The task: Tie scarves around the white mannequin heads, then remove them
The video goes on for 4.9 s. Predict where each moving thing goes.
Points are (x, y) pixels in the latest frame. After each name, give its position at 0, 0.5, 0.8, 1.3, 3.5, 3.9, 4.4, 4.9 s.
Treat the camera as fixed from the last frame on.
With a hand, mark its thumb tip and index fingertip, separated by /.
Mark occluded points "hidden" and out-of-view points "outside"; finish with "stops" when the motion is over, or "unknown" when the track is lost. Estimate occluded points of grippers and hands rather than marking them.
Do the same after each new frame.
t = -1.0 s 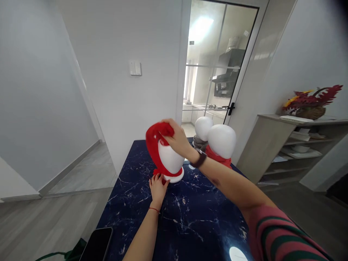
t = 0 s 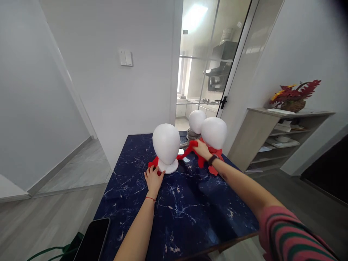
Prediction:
white mannequin head: (166, 145) (166, 145) (166, 145) (166, 145) (166, 145) (166, 145) (169, 143) (139, 129)
bright red scarf: (190, 150) (157, 133) (166, 115) (145, 153) (166, 191) (165, 189) (181, 171) (169, 156)
left hand: (164, 171)/(159, 166) (163, 172)/(159, 167) (163, 172)/(159, 167) (163, 171)/(159, 168) (165, 195)/(168, 185) (162, 187)/(162, 176) (175, 158)/(161, 154) (146, 142)/(135, 140)
right hand: (190, 138)/(191, 137) (159, 137)/(149, 129) (167, 116)/(164, 105) (155, 139)/(151, 125) (172, 191)/(166, 181) (169, 191)/(167, 175) (179, 177)/(184, 166) unknown

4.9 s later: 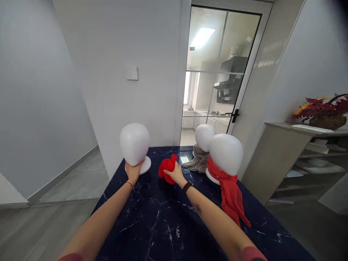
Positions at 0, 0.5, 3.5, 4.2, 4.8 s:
white mannequin head: (225, 156) (225, 156) (167, 174) stops
bright red scarf: (170, 178) (161, 162) hidden hidden hidden
coral red scarf: (229, 190) (229, 190) (169, 227) stops
left hand: (144, 160)/(132, 156) (142, 155)/(131, 151) (165, 205)/(157, 190) (158, 202)/(154, 194) (166, 207)/(163, 206)

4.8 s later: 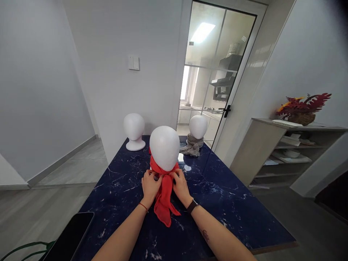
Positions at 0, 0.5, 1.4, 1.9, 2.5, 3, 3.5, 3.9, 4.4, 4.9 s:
coral red scarf: (165, 187) (165, 189) (164, 182) (166, 180) (166, 178) (165, 177) (163, 181) (167, 184) (167, 198) (169, 182)
left hand: (162, 175)/(159, 175) (159, 181)/(161, 175) (153, 176)/(154, 177) (157, 178)/(159, 178) (157, 178)/(157, 177) (141, 177)/(141, 172) (137, 171)/(142, 173) (183, 196)/(191, 192) (165, 181)/(162, 185) (158, 177)/(151, 167)
right hand: (173, 180)/(168, 174) (169, 182)/(163, 178) (174, 182)/(166, 176) (175, 181)/(168, 175) (172, 182)/(165, 177) (173, 181)/(167, 176) (170, 185)/(163, 179) (171, 190)/(167, 185) (177, 178)/(179, 184) (196, 172)/(196, 167)

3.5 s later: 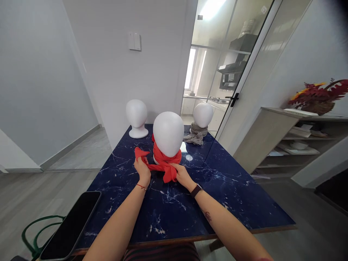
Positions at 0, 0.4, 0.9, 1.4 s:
coral red scarf: (166, 166) (170, 168) (170, 182) (171, 168)
left hand: (140, 156)/(146, 158) (186, 180)/(194, 176) (168, 167)/(165, 170) (161, 162)/(154, 153)
right hand: (173, 170)/(166, 165) (174, 174)/(170, 170) (180, 164)/(182, 170) (199, 159)/(199, 154)

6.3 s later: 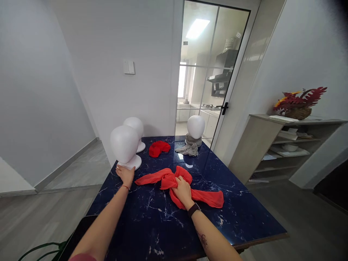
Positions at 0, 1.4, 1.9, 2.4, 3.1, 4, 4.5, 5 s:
white mannequin head: (196, 128) (196, 128) (196, 128) (196, 128) (196, 129) (193, 146) (182, 157) (181, 156)
coral red scarf: (174, 183) (157, 163) (153, 163) stops
gray scarf: (190, 146) (190, 146) (190, 146) (190, 146) (188, 147) (188, 168) (175, 186) (177, 189)
left hand: (135, 166)/(120, 163) (157, 178)/(158, 170) (160, 181)/(163, 173) (157, 179)/(159, 172) (157, 180)/(159, 173) (158, 179)/(159, 173) (158, 176)/(161, 168) (167, 191)/(173, 181)
right hand: (173, 183)/(173, 182) (164, 175)/(161, 166) (167, 170)/(165, 167) (170, 165)/(169, 163) (191, 145)/(194, 142) (195, 166)/(194, 165) (173, 187)/(175, 185) (182, 185)/(177, 185)

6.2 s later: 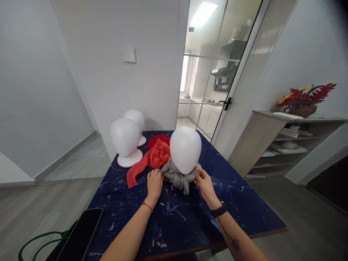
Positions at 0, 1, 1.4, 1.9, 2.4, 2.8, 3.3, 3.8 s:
gray scarf: (180, 178) (193, 182) (198, 186) (169, 166) (185, 210) (211, 176) (169, 167) (194, 205)
left hand: (162, 176)/(164, 175) (152, 168)/(155, 166) (166, 176)/(165, 169) (174, 181)/(169, 170) (169, 178)/(168, 171) (171, 180)/(170, 169) (171, 180)/(169, 169) (168, 180)/(168, 170)
right hand: (195, 174)/(195, 170) (206, 163)/(203, 164) (213, 185)/(206, 171) (179, 122)/(176, 121) (218, 173)/(211, 170) (211, 180)/(212, 170) (186, 123)/(184, 120) (210, 175)/(206, 172)

